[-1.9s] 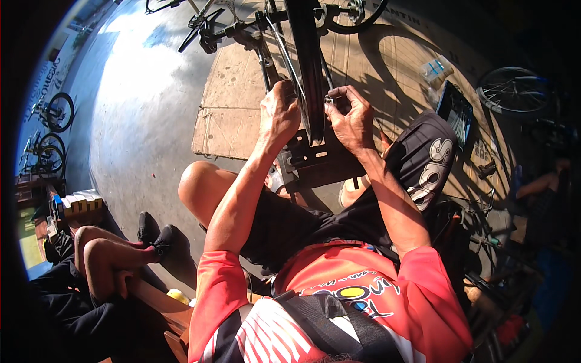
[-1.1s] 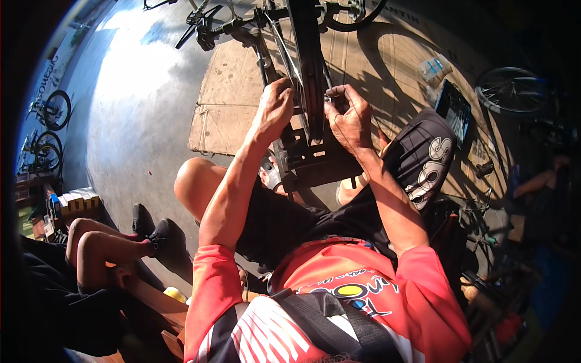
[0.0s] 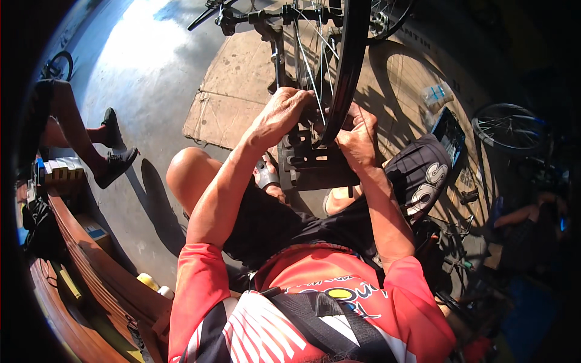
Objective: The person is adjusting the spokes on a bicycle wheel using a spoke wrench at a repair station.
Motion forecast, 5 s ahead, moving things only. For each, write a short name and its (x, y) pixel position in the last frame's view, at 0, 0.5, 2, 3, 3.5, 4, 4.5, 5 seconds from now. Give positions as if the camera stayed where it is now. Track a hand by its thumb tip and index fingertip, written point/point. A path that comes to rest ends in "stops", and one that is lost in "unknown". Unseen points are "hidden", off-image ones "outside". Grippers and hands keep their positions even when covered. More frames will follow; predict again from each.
black-rimmed spoked bicycle wheel: (333, 41) (336, 41) (325, 21) (323, 38) (322, 37) (323, 40) stops
left hand: (315, 98)/(317, 102) (329, 114)/(324, 110) (317, 102)/(312, 105) (290, 87)/(292, 83) (292, 86)/(290, 79) (298, 88)/(297, 82) (301, 93)/(302, 84) (301, 93)/(300, 85)
right hand: (321, 119)/(327, 112) (325, 123)/(328, 109) (310, 122)/(323, 123) (336, 100)/(341, 98) stops

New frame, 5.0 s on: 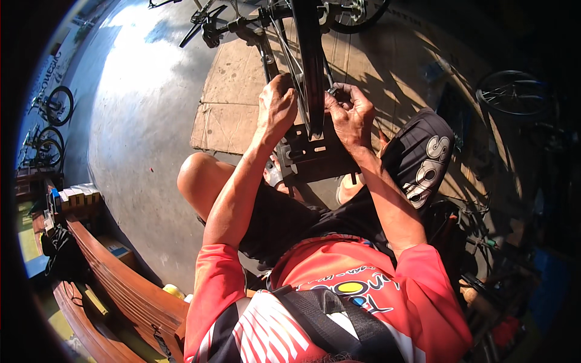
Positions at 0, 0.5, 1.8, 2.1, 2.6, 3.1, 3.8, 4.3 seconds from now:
black-rimmed spoked bicycle wheel: (304, 38) (304, 39) (306, 33) (298, 9) (296, 7) (288, 5) (297, 10) (299, 4)
left hand: (292, 88)/(291, 81) (292, 89)/(293, 82) (305, 81)/(300, 93) (305, 77)/(299, 91) (295, 80)/(299, 87) (306, 105)/(305, 101) (315, 100)/(306, 103) (314, 87)/(311, 78)
right hand: (323, 91)/(332, 87) (322, 92)/(332, 87) (322, 91)/(330, 86) (331, 115)/(320, 102) (324, 115)/(316, 108) (313, 115)/(319, 115) (321, 116)/(319, 102) (331, 105)/(331, 97)

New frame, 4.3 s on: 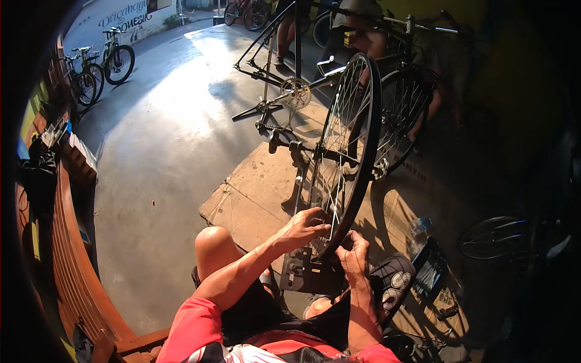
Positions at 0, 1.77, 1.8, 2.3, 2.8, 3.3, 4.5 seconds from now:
black-rimmed spoked bicycle wheel: (345, 156) (340, 158) (341, 159) (337, 152) (346, 155) (342, 154) (346, 178)
small round silver spoke wrench: hidden (336, 236) (337, 237) (373, 216) hidden hidden (325, 240)
left hand: (329, 224)/(328, 215) (323, 211)/(317, 209) (325, 213)/(319, 214) (320, 229)/(323, 223) (318, 230)/(323, 218) (323, 229)/(324, 232) (322, 237)/(325, 225)
right hand: (335, 241)/(338, 235) (341, 232)/(344, 230) (342, 233)/(344, 232) (376, 209)/(382, 206) (399, 35)/(400, 18) (331, 237)/(334, 228) (324, 244)/(325, 237)

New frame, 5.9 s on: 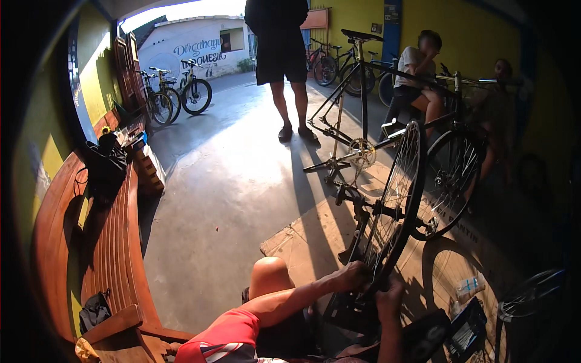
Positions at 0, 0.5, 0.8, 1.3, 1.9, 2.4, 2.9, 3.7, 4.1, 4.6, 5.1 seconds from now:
black-rimmed spoked bicycle wheel: (396, 211) (396, 211) (395, 210) (393, 213) (395, 230) (391, 238) stops
left hand: (369, 278)/(365, 280) (372, 278)/(372, 279) (372, 282)/(374, 280) (366, 264)/(370, 250) (361, 253)/(366, 247) (365, 259)/(365, 256) (362, 263)/(364, 258) (365, 269)/(368, 259) (364, 268)/(368, 259) (362, 270)/(368, 261) (365, 269)/(364, 268)
right hand: (368, 284)/(375, 282) (370, 282)/(374, 278) (373, 287)/(377, 279) (373, 284)/(377, 278) (384, 276)/(387, 275) stops

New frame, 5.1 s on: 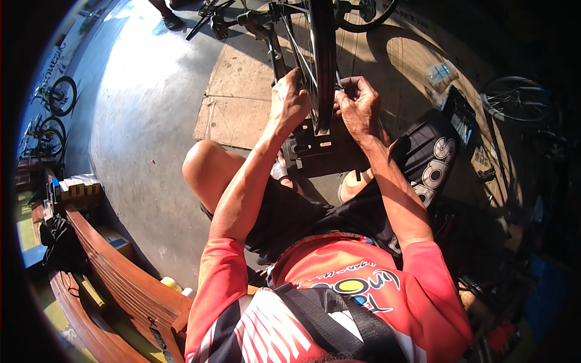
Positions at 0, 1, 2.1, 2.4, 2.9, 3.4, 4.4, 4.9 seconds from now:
black-rimmed spoked bicycle wheel: (318, 34) (318, 37) (317, 15) (322, 20) (326, 22) (321, 20) (325, 21) (326, 26)
small round silver spoke wrench: (340, 88) (340, 89) (329, 97) (326, 99) (328, 96) (327, 99) stops
left hand: (306, 86)/(303, 85) (304, 84)/(303, 84) (309, 68)/(320, 81) (318, 94)/(312, 85) (329, 97)/(319, 92) (320, 76)/(317, 91) (321, 98)/(325, 93) (319, 97)/(321, 96)
right hand: (339, 88)/(341, 84) (339, 88)/(340, 85) (314, 103)/(323, 98) (318, 106)/(323, 98) (326, 104)/(326, 94) (332, 109)/(330, 97) (317, 106)/(326, 97) (310, 108)/(319, 103)

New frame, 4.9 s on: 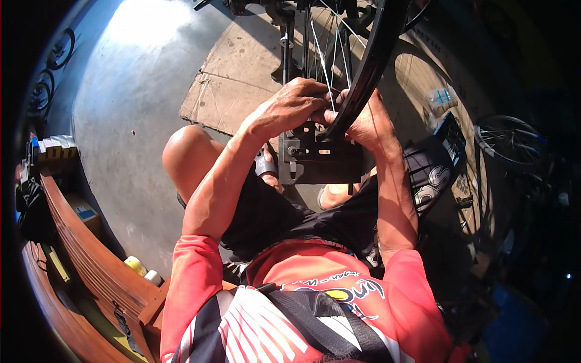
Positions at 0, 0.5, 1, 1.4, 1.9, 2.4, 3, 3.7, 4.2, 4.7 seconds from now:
black-rimmed spoked bicycle wheel: (358, 32) (364, 29) (366, 25) (361, 34) (365, 27) (358, 30) (360, 30) (350, 11) (350, 9) (359, 26)
small round silver spoke wrench: (334, 106) (337, 106) (339, 109) (334, 113) (336, 106) (349, 93) (339, 103) (327, 102) (330, 106) hidden
left hand: (331, 104)/(331, 102) (333, 78)/(325, 77) (331, 81)/(326, 73) (331, 80)/(329, 77) (330, 85)/(325, 84) (331, 62)/(324, 72) (326, 79)/(320, 85) (330, 76)/(327, 90) (325, 82)/(318, 93) (327, 47)/(353, 10)
right hand: (320, 114)/(328, 110) (354, 100)/(336, 90) (342, 111)/(338, 95) (350, 109)/(330, 97) (315, 116)/(318, 107) (361, 93)/(349, 87) (346, 98)/(336, 101) (347, 101)/(324, 92) (326, 110)/(323, 107) (338, 90)/(344, 86)

